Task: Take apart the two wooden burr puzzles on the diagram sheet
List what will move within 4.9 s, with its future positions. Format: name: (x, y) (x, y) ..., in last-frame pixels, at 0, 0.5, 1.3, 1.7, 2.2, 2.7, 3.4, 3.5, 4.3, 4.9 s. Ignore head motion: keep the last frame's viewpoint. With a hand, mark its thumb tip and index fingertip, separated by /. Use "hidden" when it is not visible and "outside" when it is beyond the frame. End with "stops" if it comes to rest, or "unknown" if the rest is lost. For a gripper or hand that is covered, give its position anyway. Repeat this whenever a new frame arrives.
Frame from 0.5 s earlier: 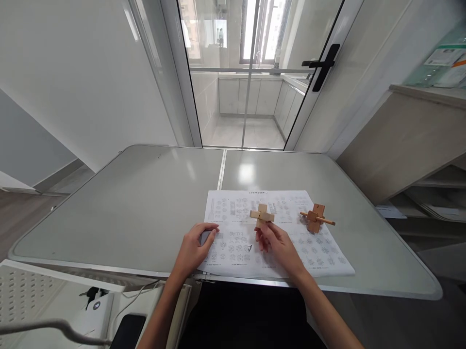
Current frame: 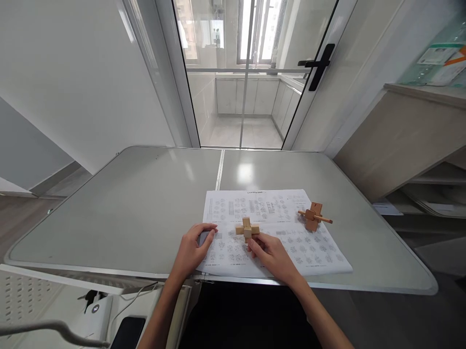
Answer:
light wooden burr puzzle: (248, 230) (236, 250) (240, 251) (238, 247) (240, 252) (241, 251) (242, 254) (243, 255) (237, 246) (241, 242)
left hand: (214, 231)/(217, 228) (229, 258)/(229, 232) (244, 265)/(245, 235) (248, 263)/(239, 229) (252, 273)/(241, 232) (254, 269)/(247, 233) (253, 272)/(248, 236) (253, 272)/(249, 236) (242, 263)/(238, 230) (247, 263)/(243, 234)
right hand: (248, 238)/(250, 252) (243, 260)/(250, 272) (250, 253)/(245, 249) (250, 254)/(244, 249) (251, 251)/(247, 252) (251, 246)/(253, 257) (250, 244)/(259, 266) (250, 243)/(261, 266) (246, 252)/(242, 256) (252, 246)/(247, 250)

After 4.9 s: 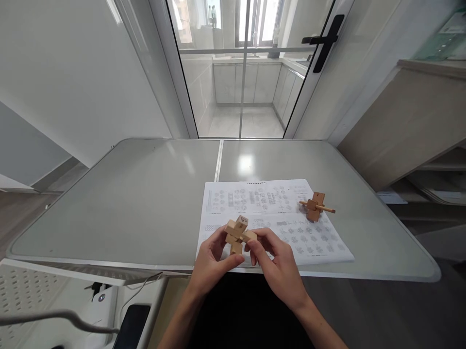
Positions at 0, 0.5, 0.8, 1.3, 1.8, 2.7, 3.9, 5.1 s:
light wooden burr puzzle: (240, 235) (251, 220) (247, 225) (244, 229) (240, 232) (239, 236) (239, 242) (240, 236)
left hand: (245, 255)/(241, 226) (230, 230)/(221, 211) (230, 230)/(222, 209) (238, 241)/(238, 232) (237, 240)/(237, 239) (234, 241)/(229, 244) (237, 246)/(228, 250) (236, 241)/(229, 243)
right hand: (250, 238)/(245, 242) (262, 225)/(256, 233) (256, 231)/(252, 236) (255, 234)/(250, 239) (250, 237)/(246, 241) (242, 247)/(250, 257) (240, 258)/(253, 264) (247, 249)/(251, 257)

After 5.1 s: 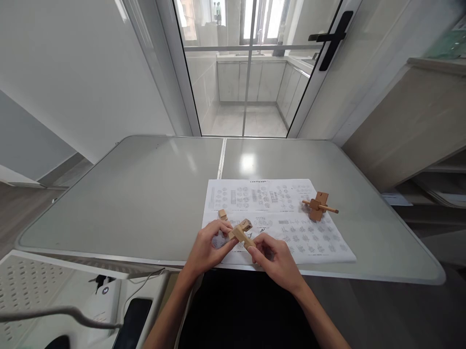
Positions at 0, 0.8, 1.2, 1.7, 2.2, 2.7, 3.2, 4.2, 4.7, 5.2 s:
light wooden burr puzzle: (242, 234) (244, 232) (243, 221) (241, 218) (240, 220) (240, 219) (215, 188) (219, 186) stops
light notched wooden block: (224, 217) (224, 217) (224, 217) (231, 220) (234, 221) (235, 220) (212, 190) (216, 188) stops
light notched wooden block: hidden (214, 210) (211, 217) (225, 222) (227, 223) (228, 223) (207, 194) (212, 191) stops
left hand: (237, 238)/(231, 240) (216, 219)/(210, 225) (211, 223)/(206, 230) (225, 234)/(221, 229) (228, 236)/(223, 215) (241, 229)/(237, 205) (221, 195)/(209, 180) (224, 190)/(213, 180) (243, 222)/(241, 221) (247, 229)/(242, 235)
right hand: (249, 246)/(253, 254) (248, 242)/(255, 253) (244, 228)/(251, 241) (241, 227)/(249, 236) (244, 231)/(243, 228) (247, 231)/(246, 225) (247, 231)/(244, 228) (246, 229)/(243, 228) (246, 231)/(242, 231) (263, 227)/(260, 231)

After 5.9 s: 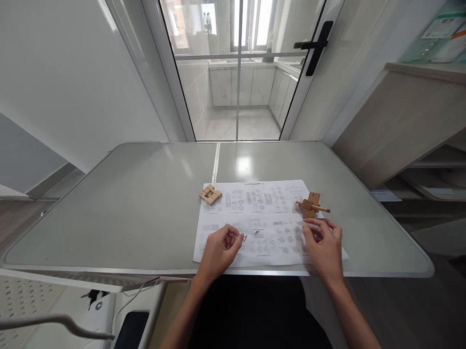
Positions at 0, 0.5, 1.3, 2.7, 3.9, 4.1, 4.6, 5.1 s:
brown flat-slat burr puzzle: (310, 207) (310, 206) (275, 215) (252, 236) (251, 240) stops
left hand: (244, 234)/(240, 242) (244, 235)/(240, 243) (244, 235)/(239, 242) (241, 236)/(240, 233) (259, 269)/(245, 222) stops
right hand: (305, 224)/(304, 222) (302, 226)/(302, 216) (286, 230)/(280, 223) (266, 238)/(261, 234) (261, 242)/(257, 241) (262, 242)/(257, 242) (261, 243)/(257, 243) (257, 247)/(254, 246)

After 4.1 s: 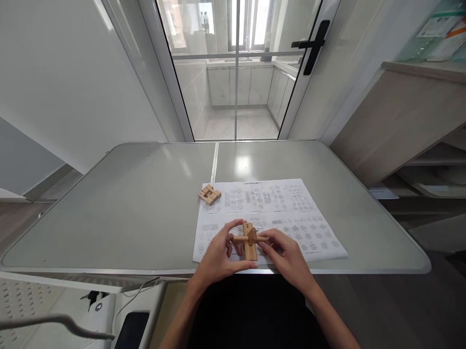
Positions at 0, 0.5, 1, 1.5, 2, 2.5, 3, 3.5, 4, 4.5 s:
right hand: (261, 240)/(256, 241) (260, 242)/(256, 241) (256, 246)/(253, 245) (256, 242)/(254, 234) (258, 238)/(260, 248) (259, 239)/(268, 255) (259, 242)/(268, 257) (261, 241)/(266, 254) (260, 244)/(262, 257) (259, 244)/(256, 253)

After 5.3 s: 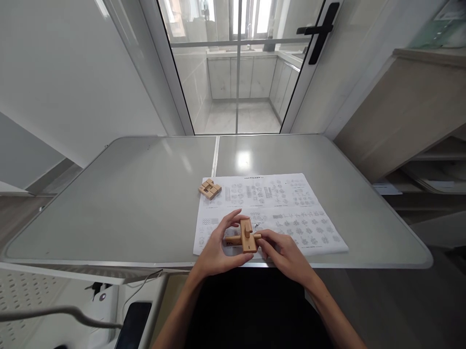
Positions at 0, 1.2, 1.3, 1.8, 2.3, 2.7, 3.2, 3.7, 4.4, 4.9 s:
brown flat-slat burr puzzle: (247, 237) (244, 236) (244, 236) (244, 236) (247, 237) (255, 234) (253, 237) (255, 236) (260, 230) (258, 232)
brown notched wooden slat: (248, 236) (206, 207) (206, 207) (209, 206) stops
brown slotted wooden slat: hidden hidden hidden hidden hidden (255, 235) (253, 237) (248, 240) (214, 225) (204, 217)
left hand: (251, 256)/(243, 211) (216, 214)/(197, 197) (216, 213)/(197, 198) (216, 212)/(200, 198) (221, 217)/(216, 204) (263, 256)/(255, 211) (253, 251)/(256, 217) (245, 254)/(250, 219) (220, 236)/(209, 211) (213, 221)/(194, 209)
right hand: (259, 238)/(250, 241) (257, 238)/(252, 243) (257, 238)/(252, 243) (257, 238)/(252, 243) (261, 235)/(255, 239) (267, 231)/(263, 237) (268, 232)/(265, 240) (270, 231)/(270, 241) (276, 226)/(275, 236) (274, 227)/(271, 236)

